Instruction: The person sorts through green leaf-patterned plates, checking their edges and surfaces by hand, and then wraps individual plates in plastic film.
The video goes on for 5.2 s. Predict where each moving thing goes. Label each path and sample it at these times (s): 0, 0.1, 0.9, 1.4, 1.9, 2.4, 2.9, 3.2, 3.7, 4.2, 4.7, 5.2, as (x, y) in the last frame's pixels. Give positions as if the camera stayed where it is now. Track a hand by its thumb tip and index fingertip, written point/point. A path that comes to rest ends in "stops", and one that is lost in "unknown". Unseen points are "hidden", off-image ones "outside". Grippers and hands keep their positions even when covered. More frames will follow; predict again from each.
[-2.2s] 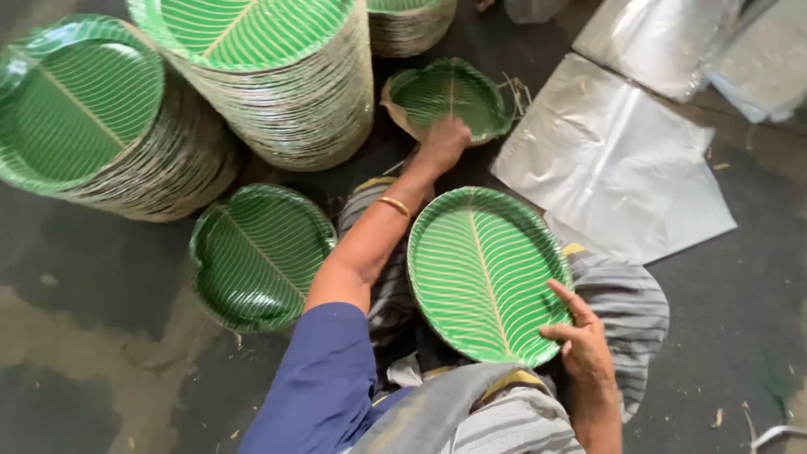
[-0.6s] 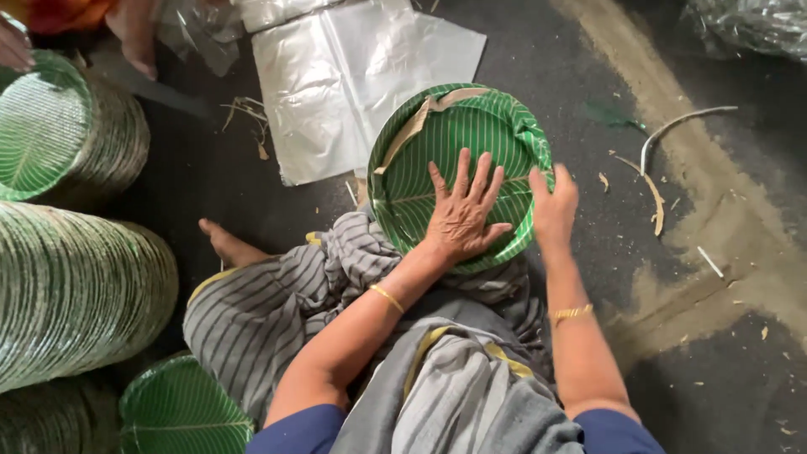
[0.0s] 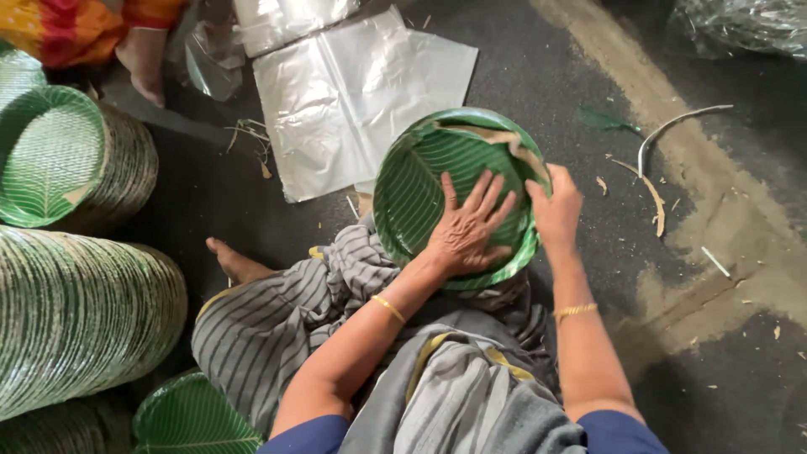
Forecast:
stack of green leaf-patterned plates: (456, 199) (458, 198) (451, 206) (452, 193) (455, 197) (450, 194) (450, 189) (446, 193) (456, 193) (465, 169) (413, 206) (415, 212)
green plate with torn brown rim: (459, 199) (460, 197) (451, 202) (452, 189) (455, 193) (450, 190) (451, 187) (447, 190) (456, 190) (466, 166) (412, 204) (414, 209)
left hand: (507, 254)/(511, 193) (506, 259)/(513, 192) (509, 238)/(472, 166) (492, 240)/(484, 199) (462, 275)/(468, 267) (479, 274)/(479, 270) (479, 270)/(482, 260) (514, 247)/(499, 190) (502, 258)/(476, 190) (347, 275)/(314, 252) (46, 326)/(30, 325) (50, 322)/(29, 323)
right hand: (529, 181)/(544, 175) (528, 181)/(535, 169) (530, 162)/(544, 160) (517, 175)/(511, 165) (519, 182)/(514, 159) (512, 185)/(509, 159) (515, 183)/(513, 155) (512, 182)/(513, 156) (509, 146)/(505, 139) (498, 176)/(485, 154) (478, 204)/(453, 191) (472, 206)/(452, 194)

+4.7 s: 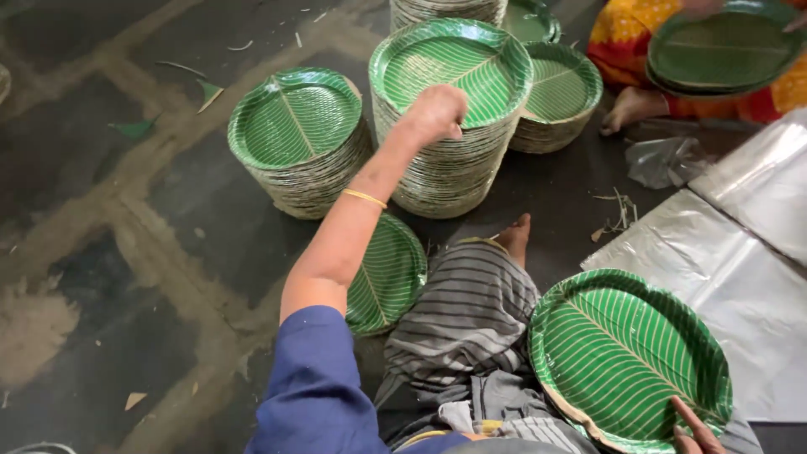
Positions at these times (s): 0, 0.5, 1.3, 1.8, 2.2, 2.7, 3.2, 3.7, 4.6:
stack of green leaf-patterned plates: (628, 363) (626, 368) (627, 372) (627, 350) (644, 351) (695, 351) (709, 319) (720, 330) (712, 329)
small bunch of green leaf-patterned plates: (450, 73) (453, 60) (454, 66) (481, 100) (691, 363) (644, 336) (635, 309) (641, 314) (641, 312)
left hand: (454, 129)/(454, 121) (465, 133)/(464, 123) (463, 123)/(471, 121) (484, 188)/(492, 177) (601, 418)/(608, 412) (538, 365)/(558, 357) (621, 355)/(638, 337) (556, 295)/(578, 287) (626, 376)/(641, 370)
right hand: (678, 442)/(678, 407) (676, 437)/(676, 407) (677, 440)/(680, 415) (668, 411)/(687, 388) (690, 420)/(701, 402) (728, 428)/(709, 414) (644, 373)/(687, 335) (644, 377)/(699, 338) (611, 386)/(686, 343)

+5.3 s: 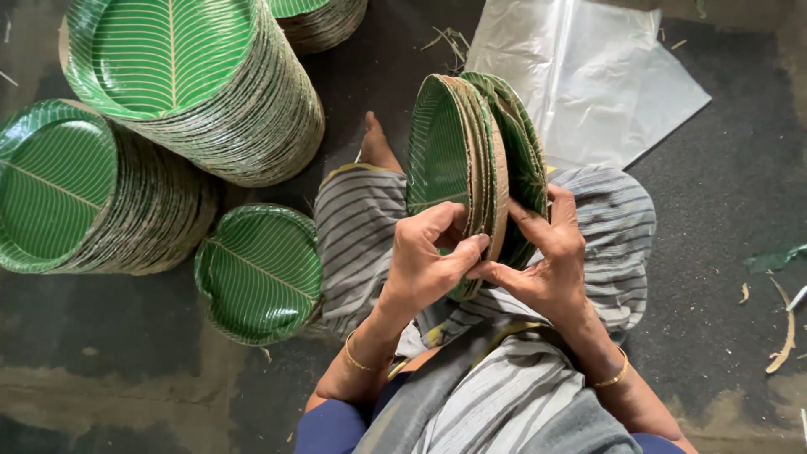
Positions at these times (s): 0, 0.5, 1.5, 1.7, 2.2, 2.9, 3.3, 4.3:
stack of green leaf-patterned plates: (514, 161) (517, 162) (536, 156) (525, 158) (613, 289) (623, 239) (632, 243) (639, 250)
small bunch of green leaf-patterned plates: (456, 183) (457, 184) (474, 181) (468, 172) (690, 172) (639, 221) (633, 239) (640, 247)
left hand: (482, 239)/(478, 228) (481, 238)/(466, 241) (372, 204)/(364, 221) (516, 266)/(503, 217) (550, 260)/(576, 247) (557, 293)/(562, 288) (656, 293)/(690, 232) (573, 180)/(578, 189)
right hand: (471, 268)/(500, 193) (479, 260)/(505, 198) (512, 225)/(518, 188) (501, 222)/(511, 184) (691, 255)/(716, 223) (713, 299)/(712, 277) (725, 270)/(714, 251) (585, 208)/(641, 169)

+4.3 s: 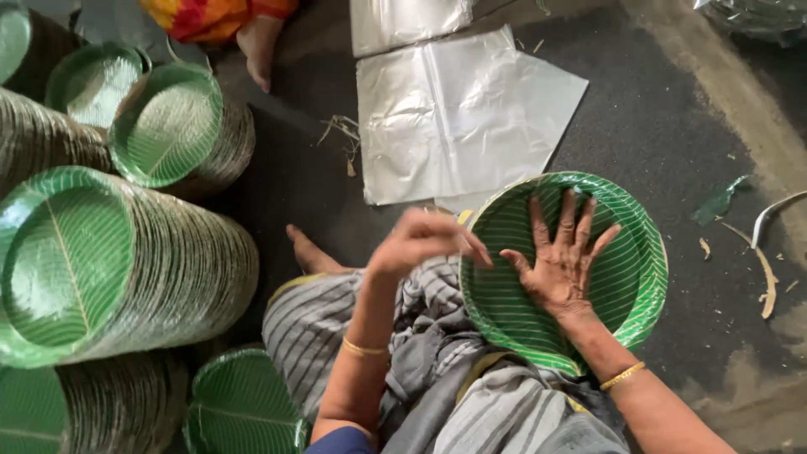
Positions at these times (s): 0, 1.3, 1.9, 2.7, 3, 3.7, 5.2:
stack of green leaf-patterned plates: (564, 274) (549, 266) (543, 280) stops
small bunch of green leaf-patterned plates: (564, 271) (549, 264) (543, 280) stops
clear plastic bag: (460, 116) (459, 120) (480, 234) (505, 243) (483, 263) (477, 295) (552, 173)
left hand: (467, 246)/(478, 249) (397, 123)/(403, 121) (540, 336)/(534, 313) (532, 333)/(523, 316) (543, 303)/(523, 297) (528, 252)/(523, 228) (414, 194)/(418, 161)
right hand: (503, 251)/(534, 199) (483, 244)/(506, 191) (564, 260)/(554, 258) (569, 267)/(576, 269) (555, 278)/(541, 289) (538, 290)/(619, 237) (586, 180)/(586, 150)

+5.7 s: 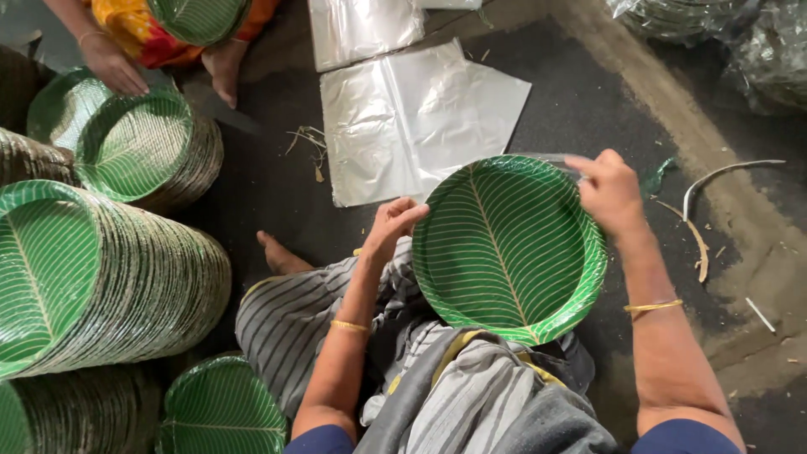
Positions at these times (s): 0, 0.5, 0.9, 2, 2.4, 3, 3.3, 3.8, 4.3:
stack of green leaf-patterned plates: (508, 250) (504, 250) (520, 190) (681, 100) hidden hidden hidden hidden (570, 266)
small bunch of green leaf-patterned plates: (508, 250) (504, 249) (522, 190) (689, 95) hidden hidden hidden hidden hidden
clear plastic bag: (517, 170) (503, 194) (518, 172) (671, 103) hidden hidden hidden hidden (563, 265)
small bunch of green leaf-patterned plates: (28, 275) (28, 275) (28, 275) (28, 275) (28, 275) outside (240, 352) (305, 410) (264, 440)
left hand: (422, 210)/(422, 217) (423, 243)/(418, 235) unknown
right hand: (582, 184)/(565, 160) (596, 207)/(587, 201) (625, 185)/(626, 177) (695, 161)/(691, 169) (577, 169)/(566, 171) (507, 205)/(495, 198) (445, 251)/(400, 218) (409, 299)/(405, 243) (375, 322)/(348, 251)

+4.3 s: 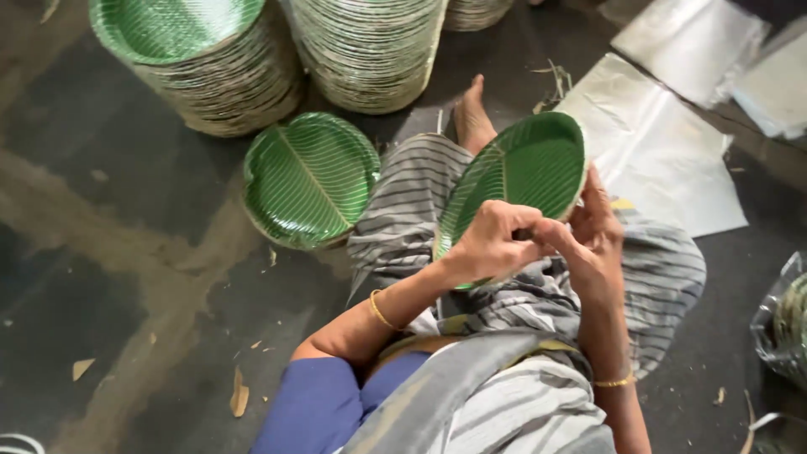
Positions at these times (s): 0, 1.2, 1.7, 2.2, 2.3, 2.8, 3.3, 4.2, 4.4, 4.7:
small bunch of green leaf-patterned plates: (514, 195) (571, 226) (509, 229) (572, 223) (583, 222) (423, 140) (454, 184) (629, 267) (619, 284) (603, 260)
green plates with bent rims: (310, 178) (310, 178) (295, 172) (287, 152) (288, 151) (270, 148) (310, 83) (692, 262) (681, 285) (667, 260)
left hand: (549, 251)/(545, 245) (481, 256)/(499, 251) (324, 231)/(328, 229) (308, 203)/(296, 199) (306, 200)/(292, 198) (279, 194)/(279, 193) (335, 209)/(342, 206) (653, 308)/(677, 250) (619, 323)/(670, 283) (642, 321)/(676, 267)
right hand: (548, 222)/(583, 157) (623, 260)/(647, 228) (558, 279)/(561, 239) unknown

